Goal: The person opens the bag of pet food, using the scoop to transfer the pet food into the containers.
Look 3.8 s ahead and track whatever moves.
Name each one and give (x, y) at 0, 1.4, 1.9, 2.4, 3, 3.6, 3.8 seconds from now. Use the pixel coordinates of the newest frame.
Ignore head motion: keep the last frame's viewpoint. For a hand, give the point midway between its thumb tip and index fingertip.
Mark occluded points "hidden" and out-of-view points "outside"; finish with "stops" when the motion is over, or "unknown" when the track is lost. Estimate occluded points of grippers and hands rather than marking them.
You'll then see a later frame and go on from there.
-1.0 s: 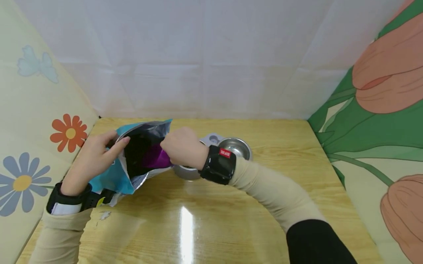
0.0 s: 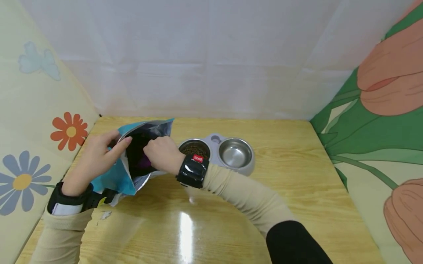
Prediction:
magenta plastic scoop: (145, 160) (149, 147) (156, 147) (162, 147) (166, 150) (175, 149) (181, 148)
left hand: (134, 144) (132, 143) (132, 142) (129, 143) (127, 141) stops
right hand: (161, 156) (171, 150) (181, 153) (191, 155) (199, 157) (211, 157) (217, 156)

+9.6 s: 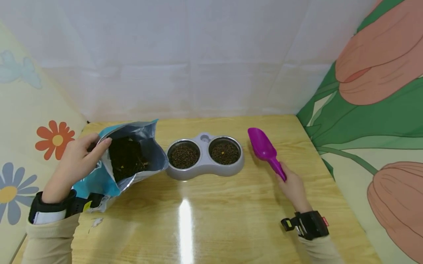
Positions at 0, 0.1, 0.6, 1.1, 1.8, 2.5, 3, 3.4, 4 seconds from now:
magenta plastic scoop: (266, 152) (266, 155) (264, 159) (262, 160) (262, 164) stops
left hand: (114, 147) (114, 147) (115, 147) (115, 147) (116, 147) (116, 147) (115, 147) (114, 147) (88, 137)
right hand: (287, 169) (286, 171) (280, 180) (278, 184) (267, 166) (197, 162) (174, 170) (175, 166) (165, 136)

